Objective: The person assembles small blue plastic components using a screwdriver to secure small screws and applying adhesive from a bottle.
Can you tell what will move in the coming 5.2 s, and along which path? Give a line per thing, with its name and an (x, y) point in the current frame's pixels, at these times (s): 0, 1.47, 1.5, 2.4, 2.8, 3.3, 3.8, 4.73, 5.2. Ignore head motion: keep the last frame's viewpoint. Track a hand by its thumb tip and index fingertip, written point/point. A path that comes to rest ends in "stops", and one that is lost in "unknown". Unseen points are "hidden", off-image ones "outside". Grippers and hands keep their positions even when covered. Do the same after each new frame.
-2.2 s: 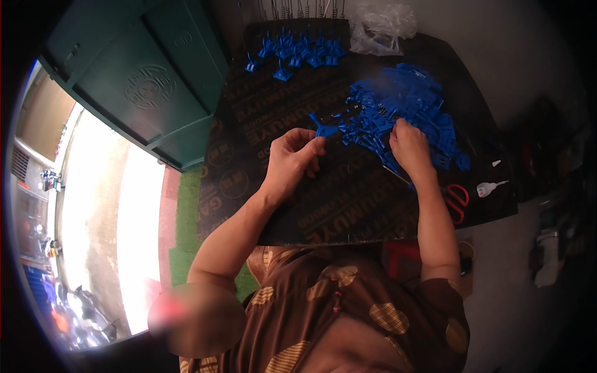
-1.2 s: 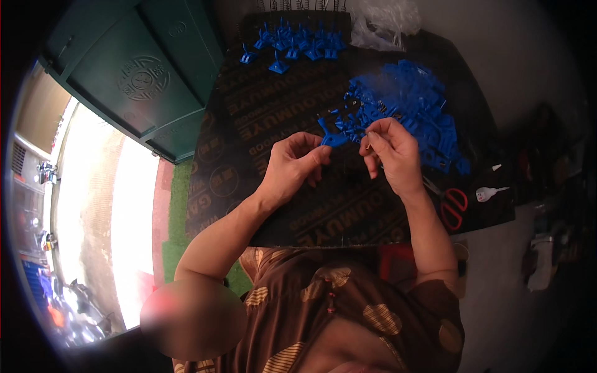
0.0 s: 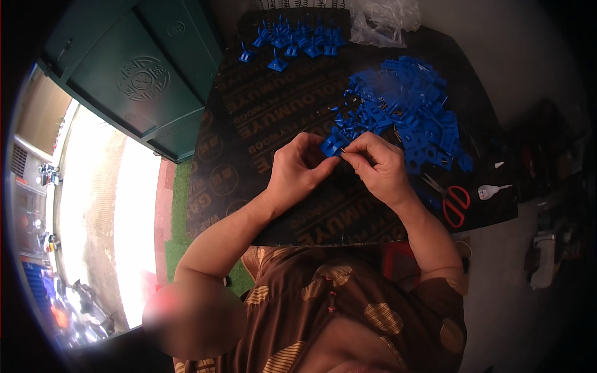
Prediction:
thin metal pin: (342, 151) (342, 144) (342, 144) (341, 147) (341, 147) (339, 148) (337, 149) stops
left hand: (333, 161)/(323, 144) (328, 147)/(325, 142) (328, 147)/(325, 142) (333, 155)/(326, 145) (333, 157)/(322, 145) (323, 143)/(321, 134) (322, 151)/(326, 138) (327, 146)/(326, 145) (326, 147)/(325, 148)

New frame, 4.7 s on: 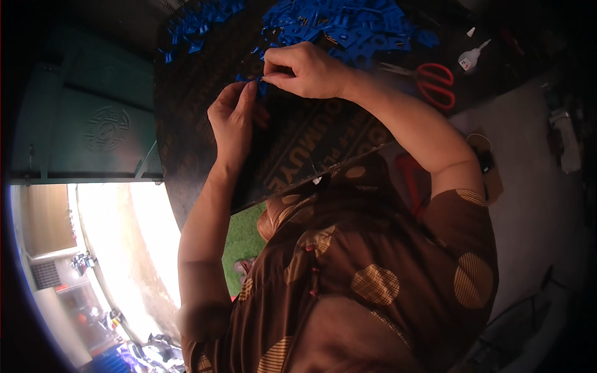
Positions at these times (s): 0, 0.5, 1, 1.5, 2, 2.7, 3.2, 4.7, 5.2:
blue plastic assembly with stem: (256, 84) (257, 88) (255, 90) (265, 89) (265, 86) (269, 86) (262, 82) (253, 83) (252, 83)
thin metal pin: (261, 78) (263, 83) (260, 87) (269, 89) (269, 85) (275, 86) (279, 78) (263, 79) (266, 76)
left hand: (254, 84)/(258, 85) (255, 86)/(260, 89) (252, 88)/(257, 89) (262, 88)/(266, 87) (256, 92)/(262, 84) (262, 95)/(263, 76) (262, 93)/(254, 72) (236, 84)/(249, 76) (237, 85)/(244, 84)
right hand: (269, 80)/(274, 75) (268, 84)/(275, 78) (268, 88)/(275, 83) (276, 89)/(282, 84) (276, 86)/(281, 81) (283, 85)/(285, 82) (284, 77)/(284, 75) (276, 81)/(280, 79) (276, 78)/(281, 75)

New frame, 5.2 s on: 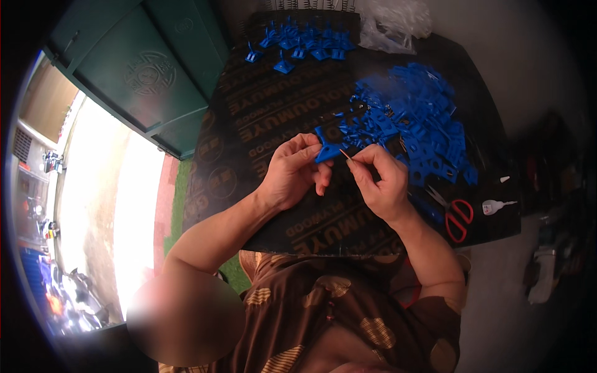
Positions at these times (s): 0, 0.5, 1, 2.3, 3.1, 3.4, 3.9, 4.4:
left hand: (315, 144)/(319, 145) (316, 143)/(318, 145) (318, 144)/(319, 149) (310, 138)/(315, 143) (322, 151)/(331, 141) (326, 155)/(329, 149) (327, 158)/(329, 153) (326, 156)/(328, 148)

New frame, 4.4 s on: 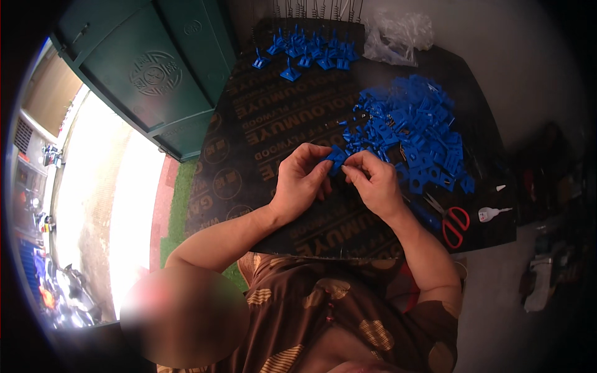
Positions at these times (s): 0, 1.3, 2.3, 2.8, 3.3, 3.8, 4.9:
blue plastic assembly with stem: (336, 159) (337, 164) (319, 195) (323, 192) (325, 191) (326, 189) (338, 173)
left hand: (330, 162)/(331, 155) (328, 164)/(329, 148) (321, 132)/(323, 130) (348, 107)/(349, 103) (348, 102)/(346, 101) (348, 101)/(345, 102) (337, 114)/(336, 113)
right hand: (347, 167)/(348, 165) (342, 171)/(341, 150) (323, 206)/(327, 181) (324, 204)/(331, 180) (325, 203)/(333, 178) (326, 201)/(334, 176) (338, 186)/(347, 162)

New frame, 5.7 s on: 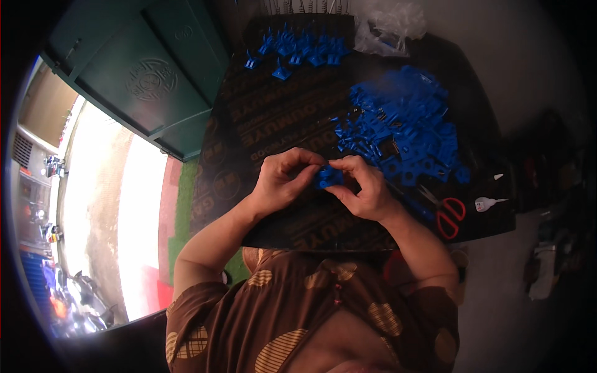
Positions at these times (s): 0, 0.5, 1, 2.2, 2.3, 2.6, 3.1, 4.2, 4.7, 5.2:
blue plastic assembly with stem: (328, 177) (328, 181) (326, 181) (332, 171) (332, 171) (330, 168) (325, 162) (327, 165) (327, 164) (324, 160)
left hand: (315, 168)/(319, 163) (314, 172)/(319, 166) (313, 173)/(318, 167) (325, 185)/(326, 162) (325, 185)/(326, 163) (324, 186)/(323, 168) (321, 177)/(318, 160) (323, 179)/(322, 158) (323, 177)/(322, 157) (320, 171)/(318, 153)
right hand: (329, 188)/(334, 164) (328, 191)/(332, 166) (328, 190)/(331, 167) (335, 179)/(337, 160) (336, 179)/(337, 160) (333, 176)/(334, 160) (335, 172)/(332, 153) (329, 171)/(332, 157) (332, 171)/(332, 155) (331, 169)/(330, 151)

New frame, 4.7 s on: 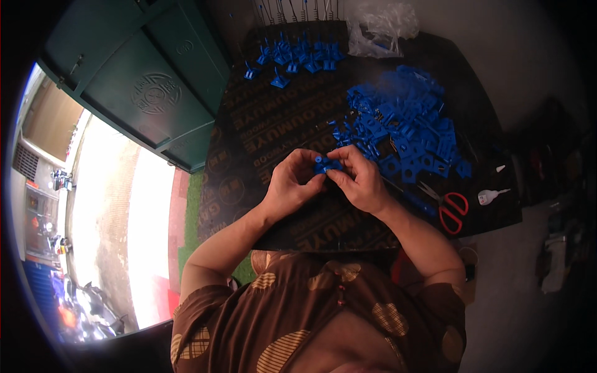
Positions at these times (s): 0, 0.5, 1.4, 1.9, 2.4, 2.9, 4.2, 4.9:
blue plastic assembly with stem: (326, 166) (324, 162) (309, 149) stops
left hand: (323, 179)/(321, 160) (320, 173)/(317, 156) (305, 158)/(303, 147) (305, 158)/(303, 145) (306, 158)/(304, 144) (299, 156)/(296, 145) stops
right hand: (331, 172)/(331, 157) (330, 170)/(328, 153) outside (484, 349)/(445, 343) (474, 372)/(440, 364) (438, 190)/(429, 191) (411, 175)/(421, 169) (405, 168)/(410, 164)

